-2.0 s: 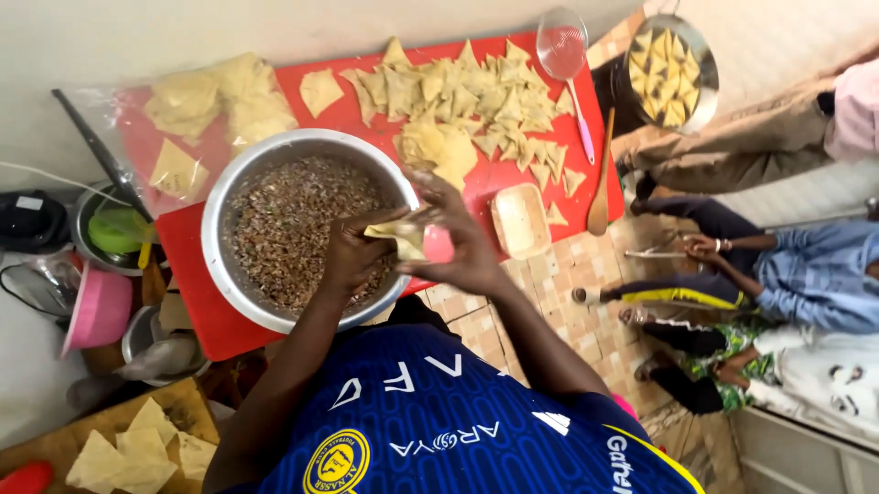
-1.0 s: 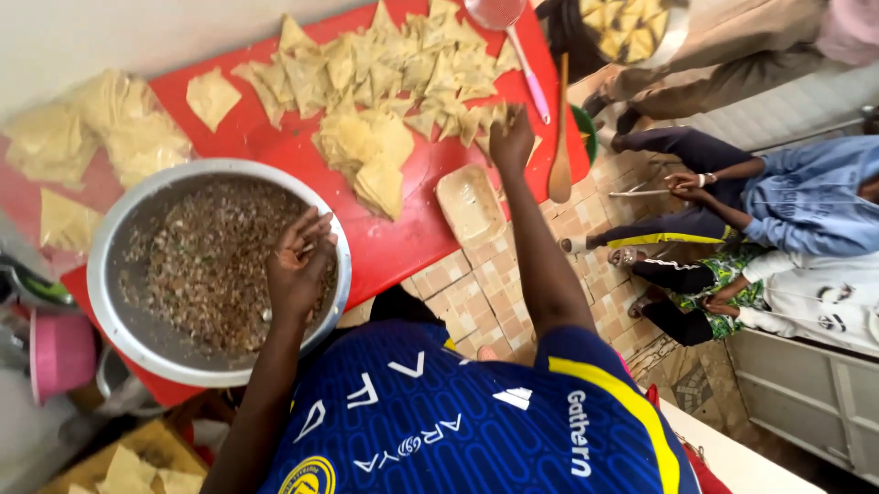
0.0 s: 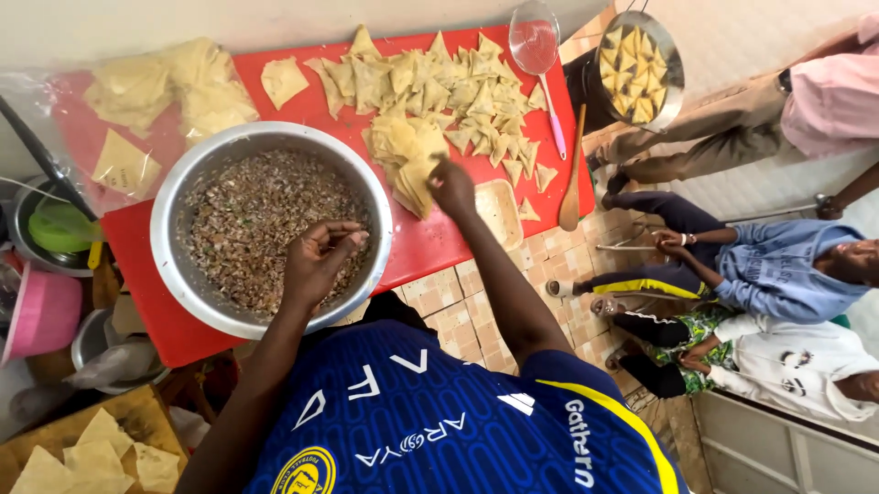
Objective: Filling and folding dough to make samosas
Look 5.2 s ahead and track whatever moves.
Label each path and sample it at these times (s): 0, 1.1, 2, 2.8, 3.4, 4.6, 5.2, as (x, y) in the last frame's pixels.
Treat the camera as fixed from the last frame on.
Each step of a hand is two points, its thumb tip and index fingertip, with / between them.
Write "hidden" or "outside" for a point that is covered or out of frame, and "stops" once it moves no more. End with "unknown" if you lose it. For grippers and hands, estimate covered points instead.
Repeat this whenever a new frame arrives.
pale samosa dough wrapper: (416, 185) (416, 190) (426, 157) (323, 225) (211, 275) (262, 248) (224, 255)
metal spoon: hidden (315, 279) hidden hidden hidden (247, 202) (301, 270)
left hand: (359, 236)/(357, 225) (438, 297)/(443, 274) (416, 175)/(417, 134) (315, 226)/(281, 195) (268, 320)/(226, 249) (281, 268)/(248, 221) (251, 283)/(198, 228)
right hand: (422, 184)/(427, 176) (430, 197)/(421, 187) (458, 152)/(456, 139) (336, 229)/(337, 206) (332, 260)/(336, 259) (325, 216)/(322, 203) (349, 250)/(357, 243)

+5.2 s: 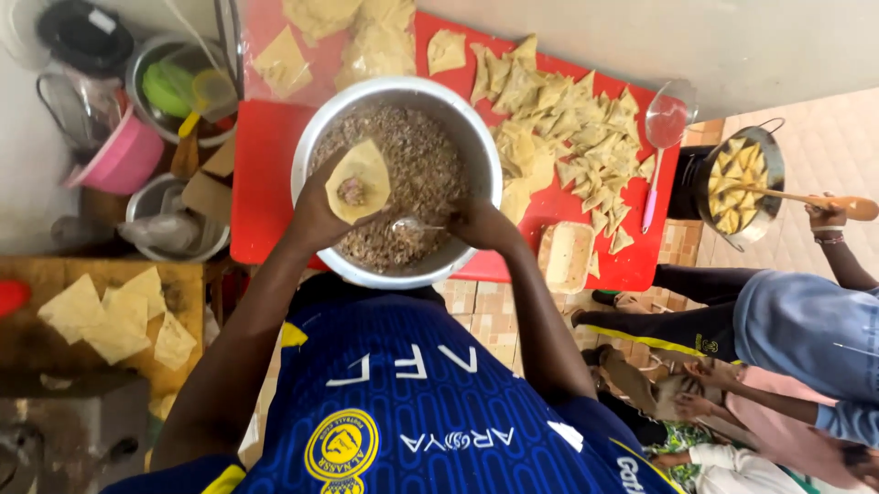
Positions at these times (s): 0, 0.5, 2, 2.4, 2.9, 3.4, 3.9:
pale samosa dough wrapper: (357, 181) (403, 194) (426, 199) (433, 220) (505, 215) (518, 199) (518, 201)
metal spoon: (415, 225) (458, 150) hidden hidden hidden hidden hidden
left hand: (369, 217)/(346, 148) (409, 226)/(409, 163) (432, 237)/(437, 217) (452, 256)/(460, 226) (502, 215)/(502, 202) (512, 200)/(516, 182) (514, 212)/(524, 190)
right hand: (447, 226)/(452, 223) (477, 172)/(481, 171) (434, 254)/(428, 214) (446, 229)/(448, 216) (524, 228)/(539, 222) (537, 278)/(548, 265) (596, 240)/(611, 249)

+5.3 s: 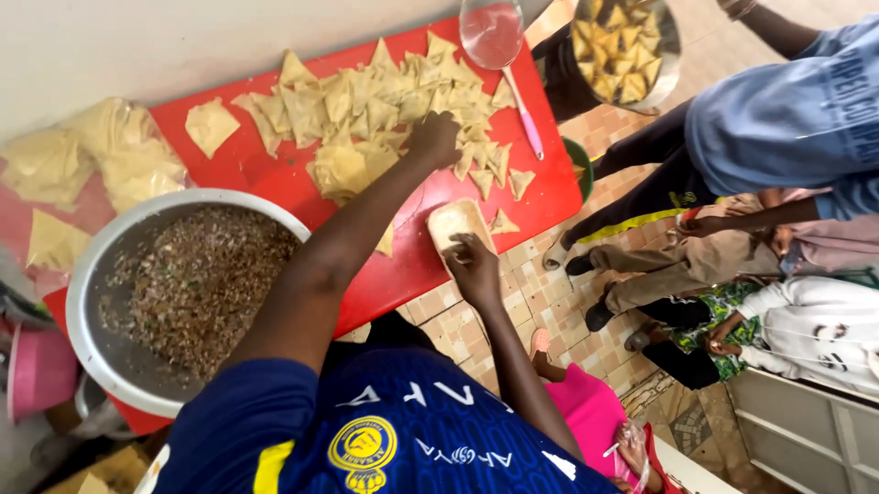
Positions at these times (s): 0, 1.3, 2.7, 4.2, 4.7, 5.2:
pale samosa dough wrapper: hidden (313, 255) (251, 325) (229, 303) (219, 313) (225, 306)
left hand: (460, 152)/(459, 134) (289, 270)/(280, 246) (245, 355)/(228, 295) (204, 320)/(173, 308) (219, 307)/(206, 313) (210, 312)/(205, 313)
right hand: (446, 252)/(450, 236) (317, 259)/(322, 232) (277, 301)/(271, 266) (250, 293)/(258, 269) (228, 324)/(225, 286) (227, 310)/(232, 281)

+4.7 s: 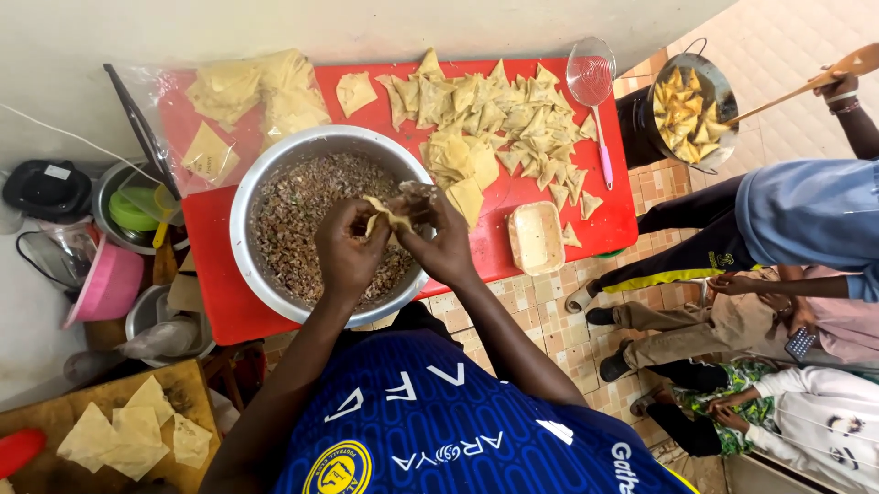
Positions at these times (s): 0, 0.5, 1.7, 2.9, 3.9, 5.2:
pale samosa dough wrapper: (389, 214) (390, 212) (382, 233) (281, 250) (295, 254) (310, 243)
metal spoon: hidden hidden hidden (354, 264) (357, 281) (344, 226)
left hand: (385, 212)/(377, 212) (378, 214)/(377, 212) (406, 235)/(397, 191) (310, 275)/(288, 226) (301, 258)/(294, 221) (335, 278)/(314, 225)
right hand: (395, 224)/(405, 190) (388, 217)/(401, 193) (383, 212)/(383, 193) (391, 256)/(387, 253) (378, 270)/(381, 272) (381, 231)/(390, 234)

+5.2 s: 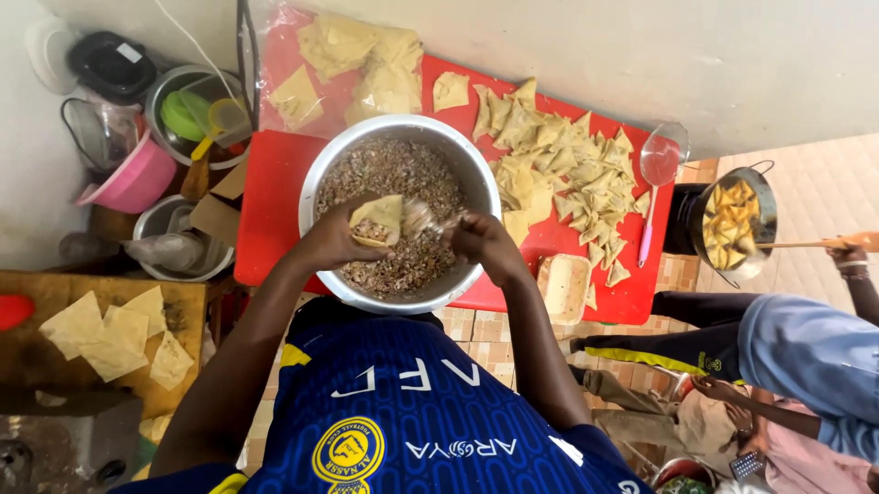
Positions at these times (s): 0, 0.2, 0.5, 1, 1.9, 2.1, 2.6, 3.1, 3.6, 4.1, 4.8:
pale samosa dough wrapper: (376, 221) (380, 224) (403, 220) (407, 213) (448, 240) (470, 225) (515, 223) (501, 223) (535, 255) (492, 234) (486, 212)
metal spoon: (426, 221) hidden hidden hidden hidden hidden hidden hidden (397, 245) stops
left hand: (389, 263)/(383, 205) (395, 274)/(385, 210) (420, 263)/(418, 214) (426, 247)/(428, 215) (442, 222)/(457, 198) (475, 229)/(475, 216) (503, 230)/(502, 214) (488, 229)/(493, 208) (530, 279)/(545, 244) (487, 241)/(492, 210) (481, 208)/(480, 179)
right hand: (449, 235)/(459, 241) (422, 244)/(428, 220) (434, 204)/(447, 186) (431, 252)/(429, 221) (452, 240)/(463, 217) (475, 237)/(492, 230) (538, 319)/(553, 310) (529, 299)/(547, 304) (553, 283)/(584, 254) (497, 258)/(515, 240) (486, 250)/(526, 231)

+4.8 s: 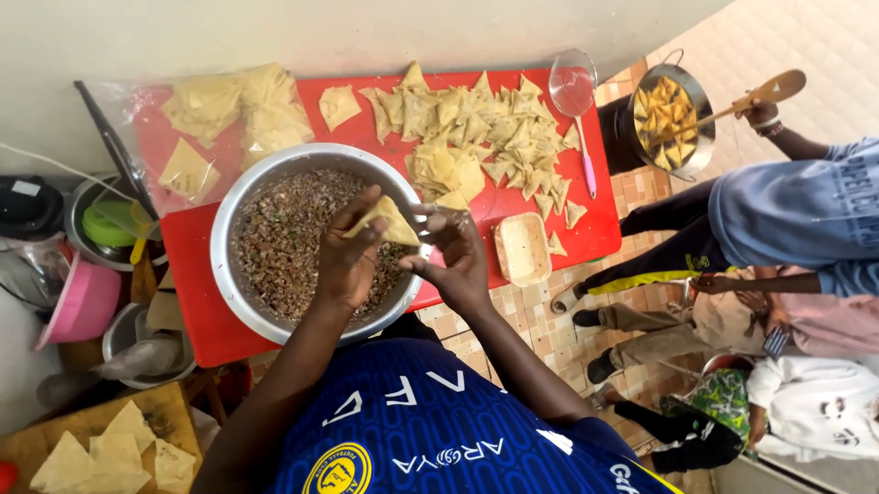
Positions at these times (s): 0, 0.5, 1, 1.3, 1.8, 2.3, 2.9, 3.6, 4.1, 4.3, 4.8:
pale samosa dough wrapper: (386, 222) (417, 236) (488, 226) (535, 218) (552, 233) (561, 229) stops
pale samosa dough wrapper: hidden hidden hidden hidden hidden hidden hidden (468, 173) (465, 161) (466, 157) (457, 199)
left hand: (382, 220)/(374, 192) (429, 252)/(425, 230) (504, 241)/(499, 226) (539, 228)/(516, 222) (546, 233)/(552, 227) (459, 180)/(459, 168) (344, 233)/(340, 224) (397, 273)/(401, 259) (485, 323)/(488, 302) (472, 302)/(476, 278) (453, 299)/(453, 274)
right hand: (399, 259)/(432, 226) (435, 246)/(448, 231) (502, 239)/(521, 227) (574, 254)/(595, 239) (581, 283)/(594, 272) (535, 260)/(538, 248) (471, 230)/(470, 222) (459, 216)/(458, 209) (460, 169)/(486, 172) (460, 167)/(473, 164) (451, 237)/(451, 223)

